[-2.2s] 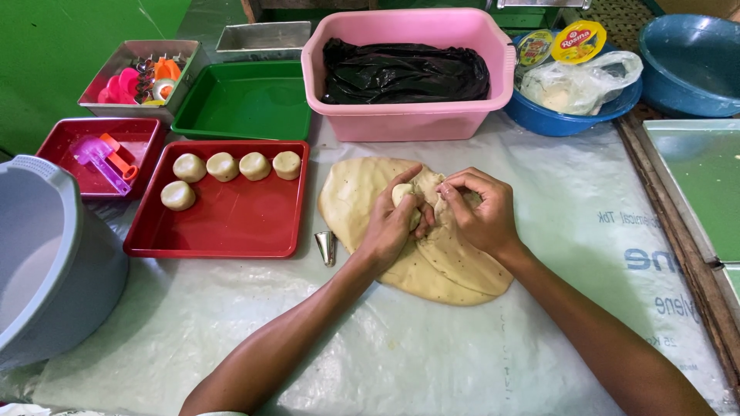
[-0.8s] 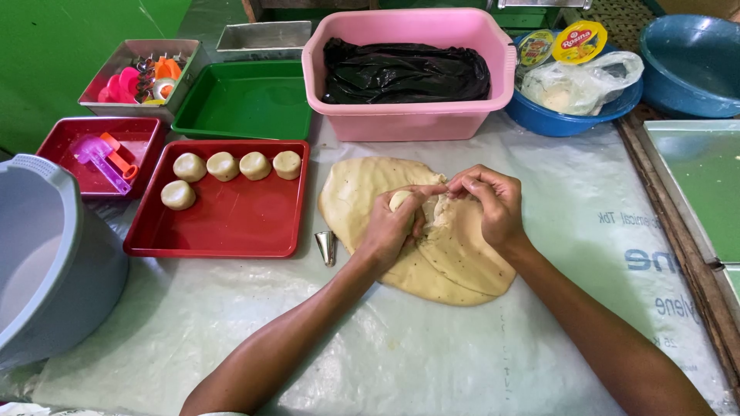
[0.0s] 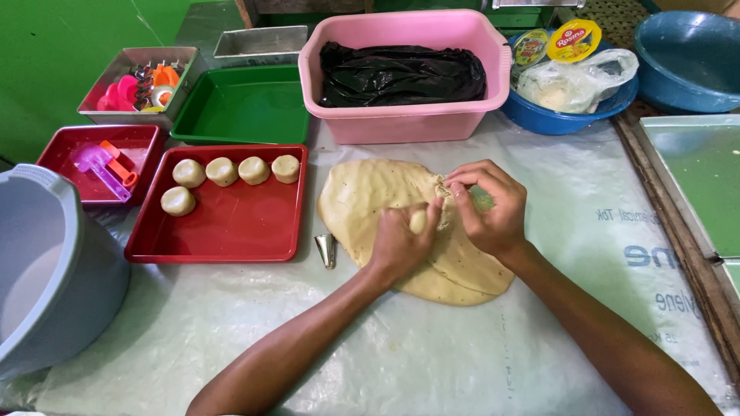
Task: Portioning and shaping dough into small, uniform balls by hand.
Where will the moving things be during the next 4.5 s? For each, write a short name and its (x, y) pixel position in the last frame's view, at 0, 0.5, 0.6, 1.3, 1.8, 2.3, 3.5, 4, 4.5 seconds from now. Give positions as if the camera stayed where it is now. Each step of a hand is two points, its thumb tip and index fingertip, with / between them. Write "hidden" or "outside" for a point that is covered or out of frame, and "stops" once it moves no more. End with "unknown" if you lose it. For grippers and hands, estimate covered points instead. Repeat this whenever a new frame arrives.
small pale dough ball: (417, 220) (416, 217) (417, 217) (416, 206) (418, 206) (416, 204) (412, 209) stops
left hand: (442, 203)/(432, 237) (439, 224)/(420, 234) (438, 225)/(420, 236) (429, 208)/(421, 227) (437, 215)/(424, 227) (425, 200)/(430, 227) (432, 208)/(424, 226) (430, 200)/(424, 224) (421, 200)/(425, 229)
right hand: (455, 182)/(448, 187) (417, 220)/(417, 206) (417, 222)/(416, 207) (421, 198)/(420, 193) (430, 192)/(429, 186) (451, 175)/(457, 164) (450, 178)/(447, 177) (451, 176)/(447, 173) (447, 187)/(444, 184)

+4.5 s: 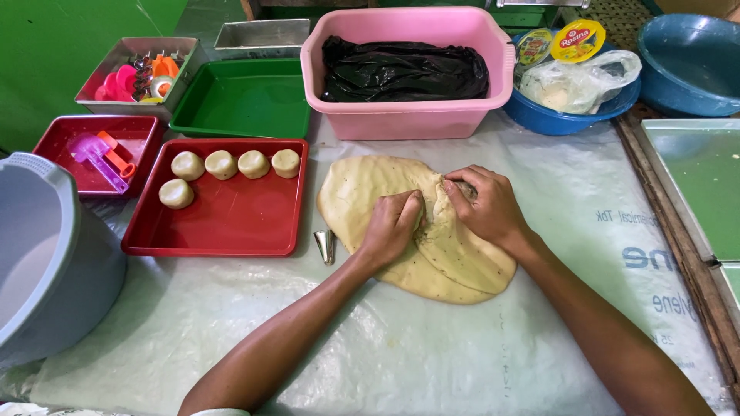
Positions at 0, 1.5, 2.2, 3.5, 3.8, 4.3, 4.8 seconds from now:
left hand: (421, 197)/(425, 226) (422, 182)/(430, 218) (427, 190)/(428, 213) (437, 213)/(427, 217) (432, 210)/(424, 218) (415, 182)/(423, 218) (396, 166)/(447, 182)
right hand: (448, 184)/(445, 181) (442, 186)/(437, 178) (429, 201)/(435, 182) (436, 185)/(438, 193) (434, 183)/(442, 194) (432, 189)/(433, 189) (410, 218)/(410, 178)

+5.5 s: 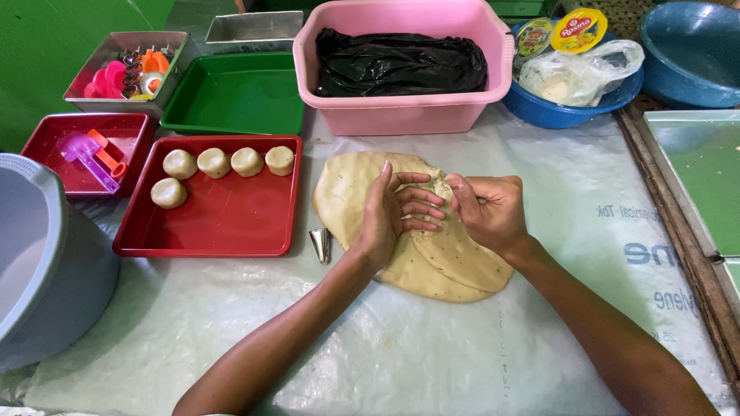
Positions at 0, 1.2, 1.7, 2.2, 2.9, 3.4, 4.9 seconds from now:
small pale dough ball: hidden (408, 217) (405, 224) (404, 218) (422, 222) (424, 227) (407, 233)
left hand: (384, 162)/(428, 177) (438, 219)/(440, 213) (411, 183)/(425, 226) (437, 197)/(427, 247) (422, 205)/(444, 200) (428, 205)/(446, 194) (382, 162)/(440, 146)
right hand: (453, 172)/(458, 217) (405, 236)/(409, 197) (435, 224)/(432, 181) (446, 201)/(429, 197) (439, 201)/(433, 193) (444, 199)/(433, 191) (369, 279)/(387, 192)

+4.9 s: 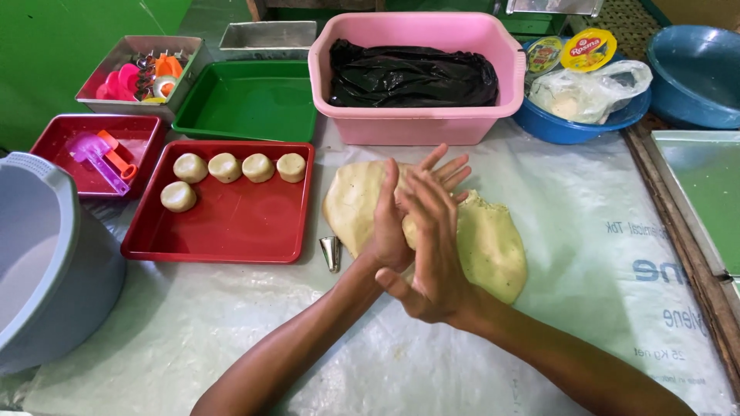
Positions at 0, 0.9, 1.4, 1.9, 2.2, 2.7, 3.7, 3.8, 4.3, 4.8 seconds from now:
small pale dough ball: (412, 230) (445, 219) (473, 229) (439, 226) hidden hidden (424, 228) (447, 226) (414, 229) (462, 215)
left hand: (388, 161)/(445, 148) (416, 221)/(437, 138) (497, 283)/(466, 158) (450, 240)/(416, 137) (463, 221)/(445, 138) (520, 310)/(492, 176) (411, 186)/(381, 112) (459, 222)/(422, 139) (389, 162)/(380, 115) (482, 218)/(458, 172)
right hand: (375, 272)/(394, 189) (459, 195)/(460, 137) (510, 170)/(474, 111) (490, 194)/(452, 132) (452, 234)/(434, 192) (509, 167)/(440, 151) (445, 230)/(420, 173) (474, 209)/(444, 149) (423, 244)/(410, 174) (496, 174)/(480, 148)

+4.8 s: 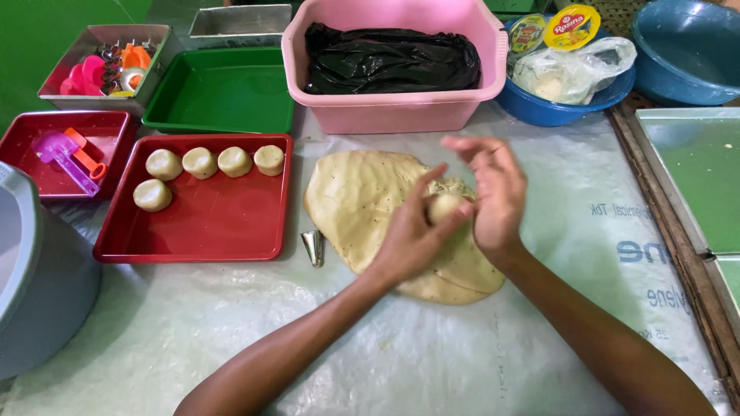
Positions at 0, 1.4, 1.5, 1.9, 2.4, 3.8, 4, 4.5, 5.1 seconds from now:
small pale dough ball: (446, 209) (410, 196) (411, 199) (418, 202) (420, 194) (424, 205) (419, 203) (421, 210) (423, 198)
left hand: (465, 212)/(441, 165) (421, 188)/(414, 161) (422, 192)/(411, 159) (427, 196)/(414, 160) (433, 205)/(413, 163) (437, 214)/(414, 162) (430, 206)/(413, 160) (427, 204)/(413, 162) (425, 200)/(413, 160)
right hand: (478, 166)/(461, 140) (395, 217)/(412, 182) (398, 217)/(412, 179) (402, 213)/(401, 187) (402, 210)/(407, 177) (408, 210)/(403, 188) (402, 224)/(400, 177) (398, 223)/(404, 185) (407, 217)/(408, 180)

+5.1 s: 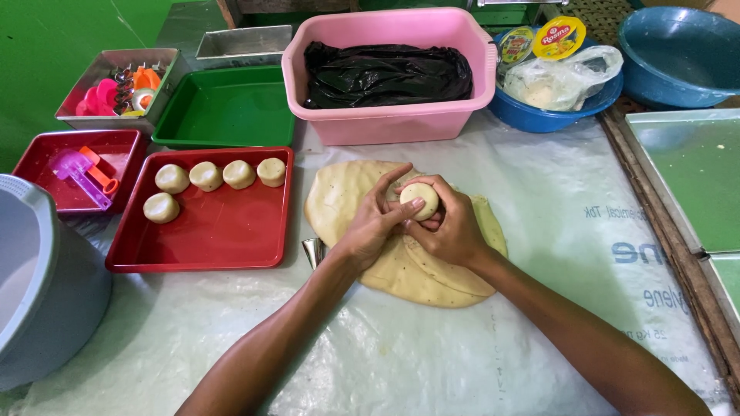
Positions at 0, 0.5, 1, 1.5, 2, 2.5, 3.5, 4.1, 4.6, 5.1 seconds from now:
small pale dough ball: (419, 201) (414, 206) (412, 215) (417, 211) (413, 204) (400, 203) (405, 200) (419, 213) stops
left hand: (420, 203)/(408, 166) (419, 202)/(408, 164) (419, 201)/(405, 167) (434, 225)/(412, 167) (426, 212)/(406, 166) (388, 176)/(400, 166) (405, 190)/(398, 167) (414, 203)/(402, 168) (428, 220)/(408, 169) (436, 233)/(413, 167)
right hand: (403, 220)/(403, 184) (398, 219)/(402, 188) (383, 230)/(398, 200) (408, 215)/(402, 198) (403, 216)/(404, 190) (392, 221)/(394, 182) (392, 220)/(399, 184) (393, 221)/(398, 200) (397, 216)/(397, 197) (399, 219)/(401, 202)

